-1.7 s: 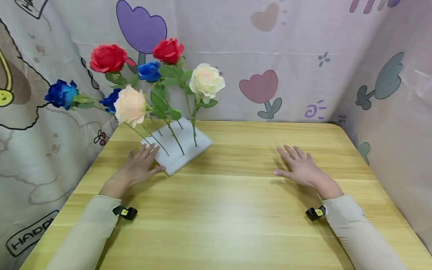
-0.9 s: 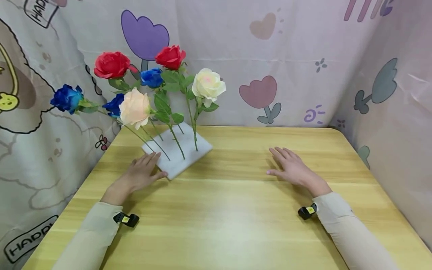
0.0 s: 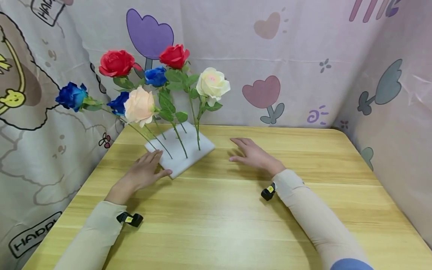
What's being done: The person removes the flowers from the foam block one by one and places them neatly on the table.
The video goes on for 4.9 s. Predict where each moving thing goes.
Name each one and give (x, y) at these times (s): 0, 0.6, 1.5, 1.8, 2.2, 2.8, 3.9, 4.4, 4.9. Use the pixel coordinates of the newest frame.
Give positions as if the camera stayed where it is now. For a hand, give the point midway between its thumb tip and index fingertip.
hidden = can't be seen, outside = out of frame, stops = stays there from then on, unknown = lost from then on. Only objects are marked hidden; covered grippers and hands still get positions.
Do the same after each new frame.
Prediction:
white foam block: (180, 149) (180, 149) (180, 148) (181, 149) (184, 150) (187, 153) (192, 156) (198, 157) (203, 158)
red rose: (174, 58) (174, 58) (175, 57) (177, 57) (182, 60) (191, 63) (197, 65) (207, 67) (217, 71)
cream white rose: (212, 89) (212, 89) (212, 88) (214, 89) (217, 94) (219, 104) (221, 108) (224, 113) (228, 120)
peach rose: (140, 106) (140, 106) (140, 106) (140, 107) (140, 108) (138, 111) (141, 110) (145, 109) (150, 108)
right hand: (226, 149) (207, 147) (197, 154) (199, 155) (203, 158) (204, 156) (207, 163) (212, 168) (217, 173)

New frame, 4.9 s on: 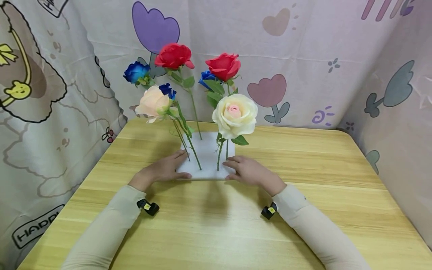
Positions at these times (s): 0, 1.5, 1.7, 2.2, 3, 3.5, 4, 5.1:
red rose: (223, 67) (234, 70) (234, 70) (236, 71) (247, 70) (261, 67) (261, 66) (254, 45)
right hand: (220, 172) (230, 154) (229, 153) (228, 154) (230, 154) (232, 152) (231, 150) (234, 139)

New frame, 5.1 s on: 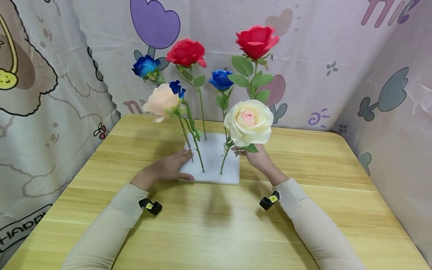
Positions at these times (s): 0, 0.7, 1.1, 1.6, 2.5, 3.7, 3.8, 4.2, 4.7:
red rose: (257, 44) (272, 44) (275, 52) (270, 70) (252, 96) (250, 160) (249, 160) stops
right hand: (233, 139) (249, 143) (253, 150) (255, 152) (254, 165) (246, 174) (245, 174) (242, 175) (239, 177)

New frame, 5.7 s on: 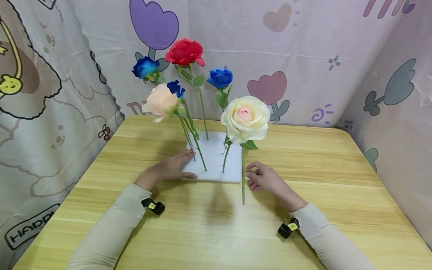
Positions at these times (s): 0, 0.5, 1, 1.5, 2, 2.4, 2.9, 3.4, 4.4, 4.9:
cream white rose: (244, 123) (244, 123) (244, 123) (244, 123) (245, 125) (240, 120) (244, 115) (244, 114) (264, 97) (250, 84)
right hand: (242, 173) (241, 167) (230, 163) (220, 166) (218, 168) (217, 166) (218, 165) (218, 165) (224, 160) (226, 158)

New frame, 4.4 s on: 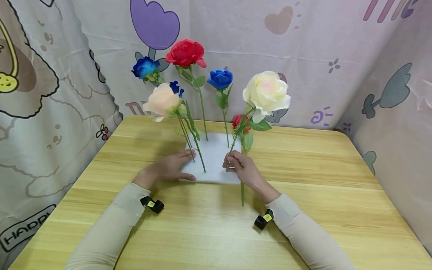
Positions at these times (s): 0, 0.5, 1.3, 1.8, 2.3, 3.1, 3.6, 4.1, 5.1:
cream white rose: (264, 99) (249, 85) (253, 81) (293, 86) (282, 86) (272, 103) (267, 115) (261, 122) (256, 131)
right hand: (223, 162) (225, 159) (238, 160) (246, 161) (250, 163) (256, 170) (257, 176) (254, 180) (248, 183)

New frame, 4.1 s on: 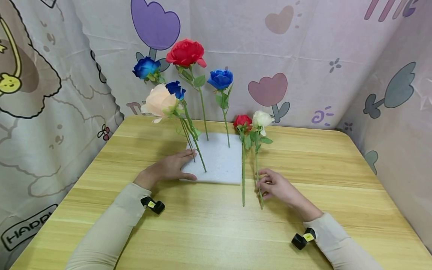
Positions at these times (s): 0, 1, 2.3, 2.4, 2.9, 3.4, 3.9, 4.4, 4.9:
cream white rose: (261, 122) (256, 131) stops
right hand: (255, 180) (249, 183) (250, 179) (249, 177) (234, 170) (217, 170) (207, 167) (201, 166) (198, 168)

